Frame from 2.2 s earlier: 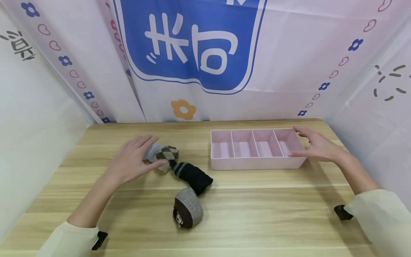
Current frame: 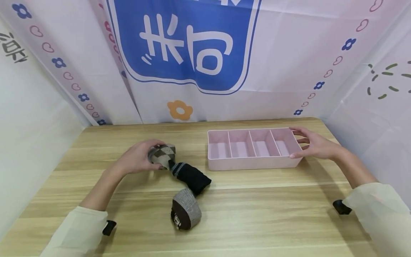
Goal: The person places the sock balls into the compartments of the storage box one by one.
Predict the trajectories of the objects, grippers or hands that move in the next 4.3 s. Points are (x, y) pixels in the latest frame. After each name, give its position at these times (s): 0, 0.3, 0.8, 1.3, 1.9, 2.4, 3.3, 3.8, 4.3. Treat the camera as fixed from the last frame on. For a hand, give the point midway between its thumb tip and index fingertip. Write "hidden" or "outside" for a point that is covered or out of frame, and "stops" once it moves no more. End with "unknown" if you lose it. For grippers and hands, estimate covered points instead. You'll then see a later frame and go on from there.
brown argyle sock ball: (163, 156) (163, 151) (164, 146) (173, 143) (187, 140) (197, 137) (216, 138) (224, 138) (230, 136)
left hand: (158, 155) (157, 151) (157, 145) (168, 142) (182, 139) (191, 137) (211, 137) (219, 138) (224, 136)

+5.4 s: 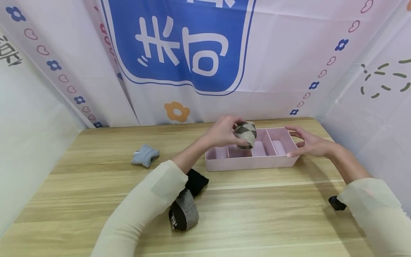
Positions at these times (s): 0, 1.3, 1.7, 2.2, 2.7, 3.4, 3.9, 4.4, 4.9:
brown argyle sock ball: (245, 134) (263, 134) (269, 135) (273, 136) (279, 136) (284, 138) (285, 139) (282, 145) (281, 145)
left hand: (241, 135) (259, 135) (264, 134) (269, 133) (275, 134) (279, 135) (280, 136) (277, 141) (274, 143)

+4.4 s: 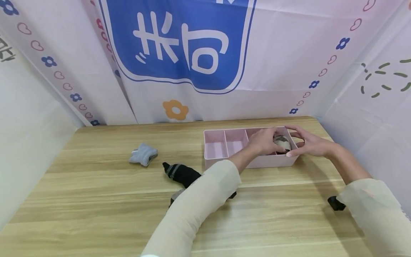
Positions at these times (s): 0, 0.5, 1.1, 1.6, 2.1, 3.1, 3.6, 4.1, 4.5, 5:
left hand: (277, 140) (274, 143) (272, 139) (237, 132) (210, 130) (163, 139) (149, 143) (144, 148) (144, 149) (142, 150)

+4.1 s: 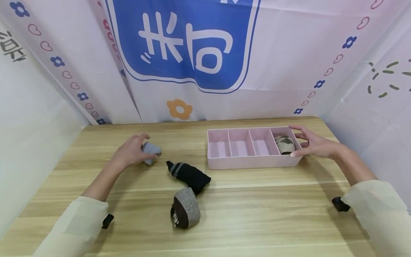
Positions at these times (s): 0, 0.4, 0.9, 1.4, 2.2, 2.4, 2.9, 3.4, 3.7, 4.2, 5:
light blue sock ball: (151, 153) (151, 152) (150, 153) (150, 151) (159, 144) (163, 142) (175, 137) (180, 137) (183, 136) (195, 136) (212, 135)
left hand: (149, 146) (148, 147) (147, 149) (147, 146) (155, 142) (159, 141) (171, 136) (173, 136) (178, 135) (191, 135) (207, 133)

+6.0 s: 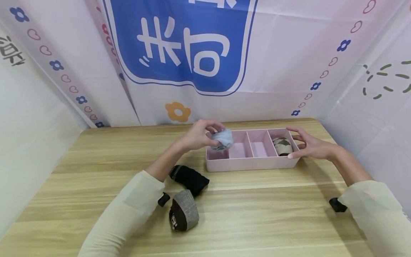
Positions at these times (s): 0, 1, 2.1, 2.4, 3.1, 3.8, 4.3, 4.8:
light blue sock ball: (222, 140) (237, 138) (250, 137) (252, 138) (263, 139) (263, 147) stops
left hand: (217, 138) (231, 136) (243, 134) (246, 136) (257, 137) (258, 143) (259, 144) (252, 138)

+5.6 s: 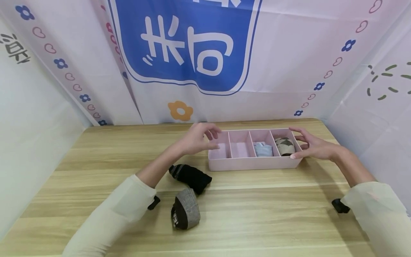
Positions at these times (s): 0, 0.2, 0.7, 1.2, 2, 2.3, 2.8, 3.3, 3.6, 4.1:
black striped sock ball: (192, 178) (192, 178) (192, 178) (192, 178) (189, 173) (189, 173) (189, 171) (187, 171) (187, 170) (188, 162)
left hand: (215, 140) (207, 143) (192, 153) (181, 165) (183, 163) (183, 167) (184, 167) (180, 167) (179, 167) (180, 160)

